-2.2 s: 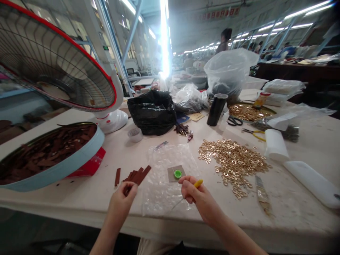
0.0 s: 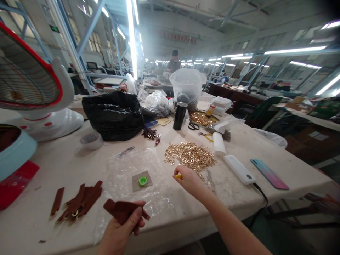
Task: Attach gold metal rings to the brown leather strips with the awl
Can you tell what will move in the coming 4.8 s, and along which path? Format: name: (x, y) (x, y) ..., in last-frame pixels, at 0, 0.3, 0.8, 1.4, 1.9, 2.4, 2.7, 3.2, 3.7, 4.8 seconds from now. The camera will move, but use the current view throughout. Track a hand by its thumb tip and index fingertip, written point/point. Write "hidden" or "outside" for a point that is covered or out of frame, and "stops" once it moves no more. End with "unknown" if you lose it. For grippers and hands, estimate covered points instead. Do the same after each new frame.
yellow-handled awl: (177, 176) (175, 186) (164, 211) (170, 206) (163, 209) (160, 215) (159, 220) (159, 223) (159, 215) (160, 218)
brown leather strip: (129, 209) (131, 200) (129, 205) (132, 210) (140, 229) (131, 226) (121, 220) (125, 220) (127, 213) (128, 204)
brown leather strip: (117, 212) (119, 206) (121, 208) (115, 214) (145, 247) (122, 240) (125, 216) (131, 219) (128, 217) (122, 209)
gold metal ring: (166, 206) (166, 206) (160, 207) (153, 208) (149, 208) (146, 204) (144, 210) (144, 213) (143, 208) (140, 213)
left hand: (145, 206)/(144, 204) (143, 200)/(143, 201) (138, 203)/(138, 206) (141, 207)/(140, 207) (140, 229)/(144, 219) (140, 214)/(139, 214) (140, 209)/(139, 212) (144, 211)/(143, 219) (142, 210)/(142, 221) (140, 207)/(136, 218)
right hand: (176, 177)/(176, 178) (172, 186)/(170, 189) (165, 208)/(163, 208) (155, 212)/(158, 211) (149, 211)/(146, 211) (149, 210)/(147, 217) (148, 213)/(148, 220) (148, 216)/(147, 222) (147, 213)/(149, 220) (145, 219)/(145, 217)

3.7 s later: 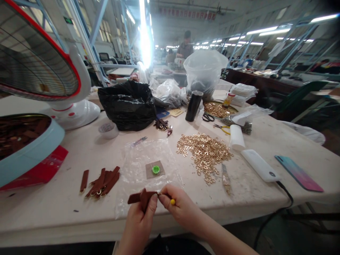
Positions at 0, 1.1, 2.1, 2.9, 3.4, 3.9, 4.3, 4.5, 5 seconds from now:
yellow-handled awl: (172, 202) (173, 204) (177, 197) (174, 197) (173, 196) (182, 182) (171, 164) (167, 164) (181, 171)
brown leather strip: (142, 197) (143, 188) (169, 185) (165, 183) (167, 184) (159, 180) (144, 179) (144, 179) (153, 176)
brown leather strip: (144, 200) (138, 193) (144, 197) (146, 203) (148, 198) (141, 189) (125, 190) (124, 190) (134, 189)
gold metal ring: (159, 194) (157, 199) (161, 202) hidden hidden hidden hidden hidden hidden
left hand: (156, 196)/(156, 206) (155, 193)/(151, 202) (163, 204)/(160, 203) (160, 202)/(159, 208) (160, 199)/(161, 199) (154, 190)/(152, 191) (140, 189)/(137, 192) (139, 189)/(136, 192) (148, 189)/(146, 191)
right hand: (160, 198)/(163, 205) (159, 203)/(159, 202) (163, 194)/(161, 197) (160, 193)/(157, 195) (159, 192)/(157, 192) (180, 167)/(174, 177) (166, 155)/(164, 163) (163, 156)/(162, 165) (180, 158)/(175, 171)

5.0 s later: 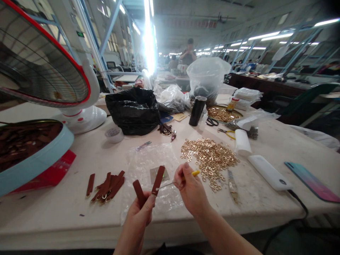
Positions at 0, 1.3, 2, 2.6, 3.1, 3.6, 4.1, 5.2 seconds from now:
yellow-handled awl: (187, 176) (172, 202) (163, 203) (173, 211) (218, 185) (222, 188) (221, 193) (189, 210)
brown leather strip: (158, 181) (166, 192) (156, 191) (107, 184) hidden hidden hidden hidden
brown leather strip: (140, 193) (143, 201) (133, 201) (79, 196) (146, 198) hidden hidden (154, 203)
gold metal ring: hidden hidden hidden hidden hidden hidden (210, 187) (174, 205)
left hand: (154, 194)/(152, 196) (159, 208)/(156, 209) (145, 204)/(145, 207) (92, 194)/(98, 199) (156, 199)/(156, 198) unknown
right hand: (186, 164)/(181, 177) (159, 207)/(161, 211) (151, 205)/(153, 207) (162, 199)/(156, 214) (210, 184)/(206, 178) (224, 189)/(219, 185) (212, 191)/(212, 191) (175, 207)/(180, 213)

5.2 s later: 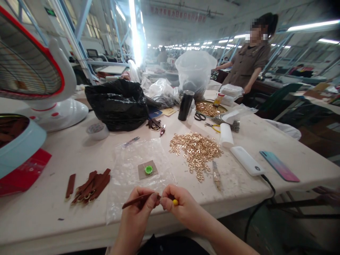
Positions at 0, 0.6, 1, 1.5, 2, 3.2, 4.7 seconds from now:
yellow-handled awl: (175, 203) (171, 207) (170, 202) (172, 211) (171, 204) (171, 186) (181, 175)
brown leather strip: (139, 200) (141, 212) (143, 203) (145, 194) (155, 209) (154, 185) (144, 180)
gold metal ring: (159, 199) (158, 200) (157, 196) (157, 211) hidden hidden hidden
left hand: (156, 194)/(153, 197) (155, 201)/(153, 202) (155, 199)/(155, 198) (158, 200)/(155, 213) (160, 211)/(164, 208) (151, 198)/(148, 207) (143, 194)/(139, 202)
right hand: (161, 200)/(166, 206) (158, 201)/(161, 211) (157, 197)/(163, 209) (158, 212)/(156, 214) (159, 210)/(161, 205) (167, 173)/(165, 185) (184, 162)/(175, 173)

